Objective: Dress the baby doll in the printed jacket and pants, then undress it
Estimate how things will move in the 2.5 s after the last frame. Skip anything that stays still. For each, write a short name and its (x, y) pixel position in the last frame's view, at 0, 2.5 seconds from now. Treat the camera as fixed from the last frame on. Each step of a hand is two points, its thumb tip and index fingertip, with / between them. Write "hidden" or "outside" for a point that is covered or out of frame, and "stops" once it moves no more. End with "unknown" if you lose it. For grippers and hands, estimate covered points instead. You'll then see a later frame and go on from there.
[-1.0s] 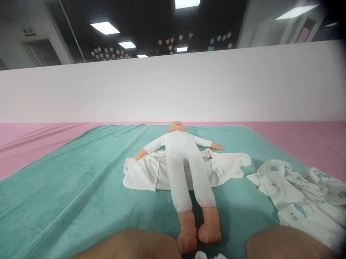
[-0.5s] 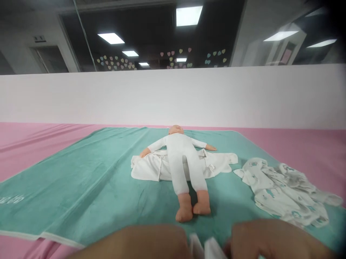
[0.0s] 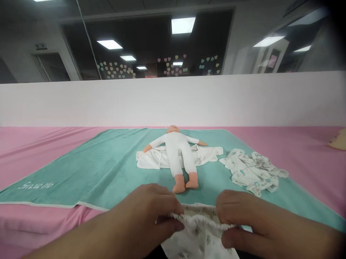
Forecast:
white printed baby pants: (199, 236) (147, 187)
left hand: (179, 221)/(177, 229) (147, 163)/(143, 163)
right hand: (226, 231)/(232, 240) (210, 206)/(201, 195)

